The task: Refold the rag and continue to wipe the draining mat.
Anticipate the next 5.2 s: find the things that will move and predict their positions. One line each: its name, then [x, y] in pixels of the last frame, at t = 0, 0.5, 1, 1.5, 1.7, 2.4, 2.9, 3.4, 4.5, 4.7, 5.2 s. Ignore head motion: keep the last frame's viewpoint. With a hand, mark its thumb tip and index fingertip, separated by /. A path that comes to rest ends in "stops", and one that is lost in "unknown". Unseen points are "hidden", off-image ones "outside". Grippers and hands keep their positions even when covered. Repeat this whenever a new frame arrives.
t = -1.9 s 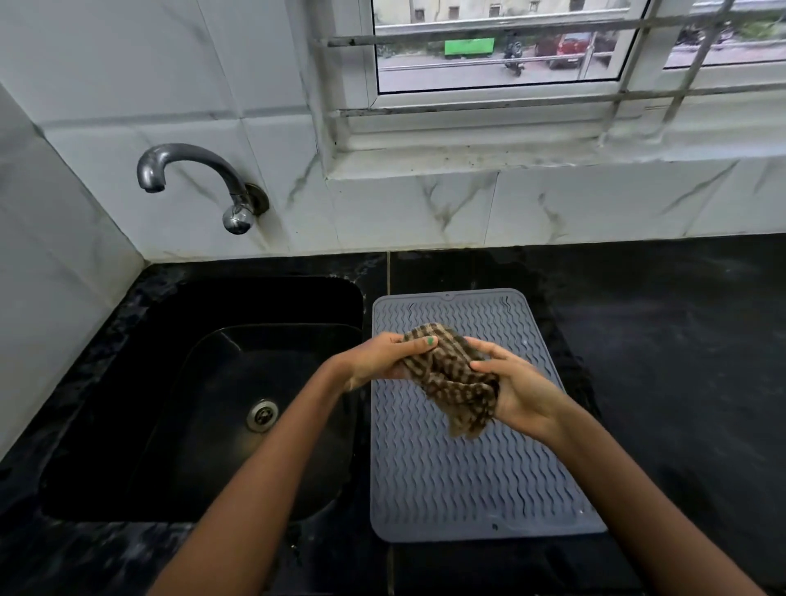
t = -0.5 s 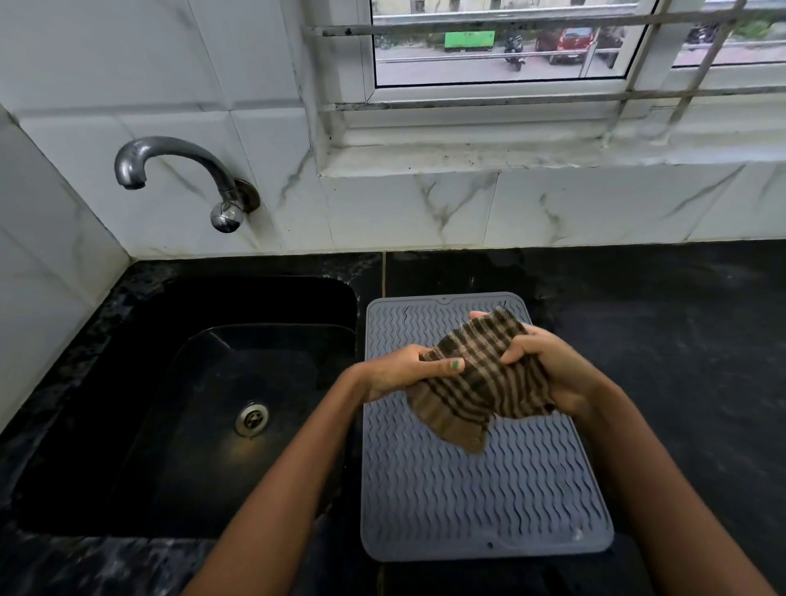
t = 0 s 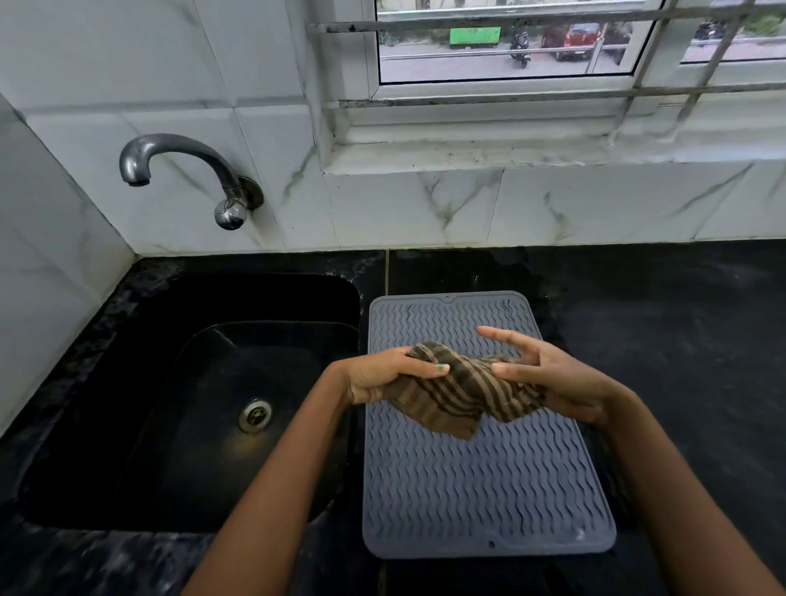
brown checkered rag: [459, 388] [483, 397] [447, 449] [411, 312] [400, 322] [385, 263] [390, 316] [382, 322] [381, 424] [381, 523] [382, 450]
left hand: [448, 365]/[459, 371] [452, 364]/[469, 376] [448, 381]/[445, 412] [383, 300]/[384, 300] [358, 299]/[366, 296] [369, 302]/[364, 296] [365, 307]/[370, 307] [381, 306]/[367, 307] [389, 339]/[387, 337] [400, 345]/[387, 335] [389, 316]/[384, 345]
right hand: [494, 373]/[474, 333] [486, 362]/[478, 347] [427, 440]/[429, 405] [395, 326]/[392, 303] [396, 346]/[384, 333] [389, 268]/[384, 263] [388, 322]/[389, 318] [377, 336]/[380, 321] [372, 429]/[378, 417] [373, 532]/[378, 523] [372, 452]/[376, 426]

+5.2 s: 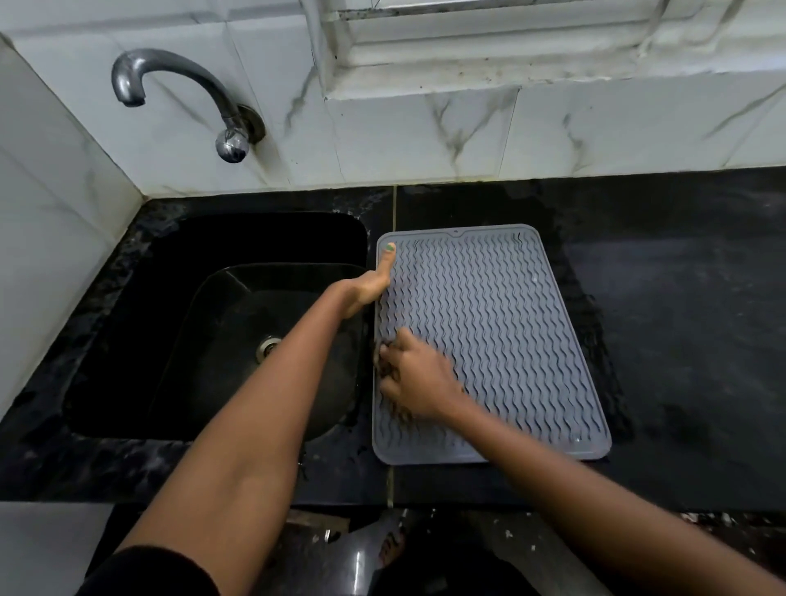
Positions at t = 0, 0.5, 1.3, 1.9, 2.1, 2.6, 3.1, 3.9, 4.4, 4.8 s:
brown checkered rag: [391, 372] [407, 332] [420, 432] [537, 418] [563, 451] [536, 321] [514, 236] [480, 230] [442, 245] [455, 264]
left hand: [396, 245]/[391, 278] [400, 272]/[395, 296] [432, 369]/[424, 349] [445, 367]/[449, 332] [477, 362]/[474, 325] [569, 369]/[558, 349] [574, 385]/[564, 352] [588, 393]/[567, 352] [580, 379]/[547, 343] [437, 273]/[421, 247]
right hand: [380, 373]/[385, 351] [402, 332]/[404, 314] [447, 447]/[417, 425] [564, 435]/[519, 420] [600, 474]/[561, 453] [536, 318]/[533, 314] [522, 229]/[517, 229] [485, 222]/[481, 213] [447, 231]/[439, 226] [444, 253]/[438, 239]

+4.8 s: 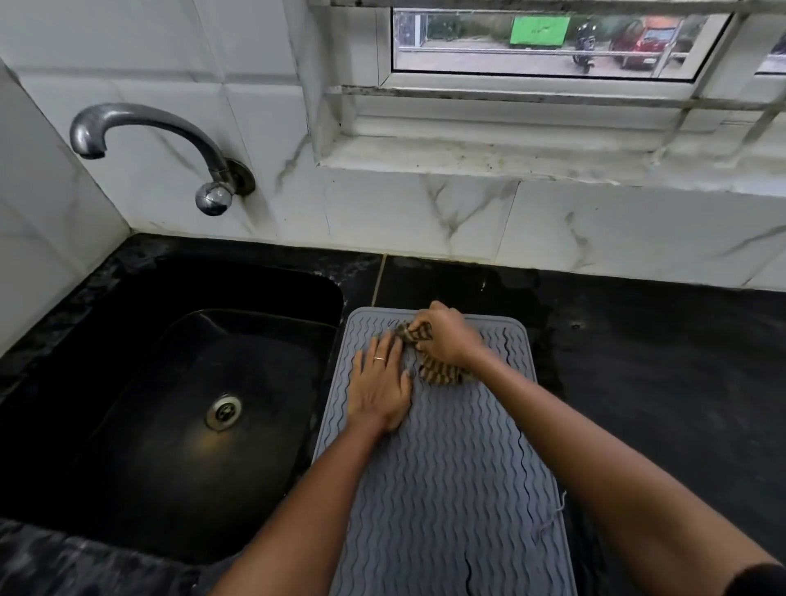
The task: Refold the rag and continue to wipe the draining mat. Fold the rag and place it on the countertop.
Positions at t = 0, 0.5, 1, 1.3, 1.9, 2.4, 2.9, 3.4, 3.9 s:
brown checkered rag: [430, 353] [436, 352] [455, 341] [467, 304] [390, 278] [442, 277] [429, 302] [419, 377] [440, 308]
left hand: [406, 364]/[395, 330] [405, 365]/[393, 329] [402, 298]/[414, 299] [449, 235]/[467, 234] [385, 157]/[425, 99] [428, 249]/[406, 208] [398, 215]/[372, 248] [401, 244]/[417, 226] [384, 216]/[381, 226]
right hand: [419, 340]/[416, 322] [444, 340]/[440, 328] [442, 332]/[454, 278] [438, 304]/[460, 229] [425, 214]/[438, 213] [435, 169]/[444, 160] [540, 260]/[528, 259] [377, 274]/[364, 204] [462, 251]/[470, 235]

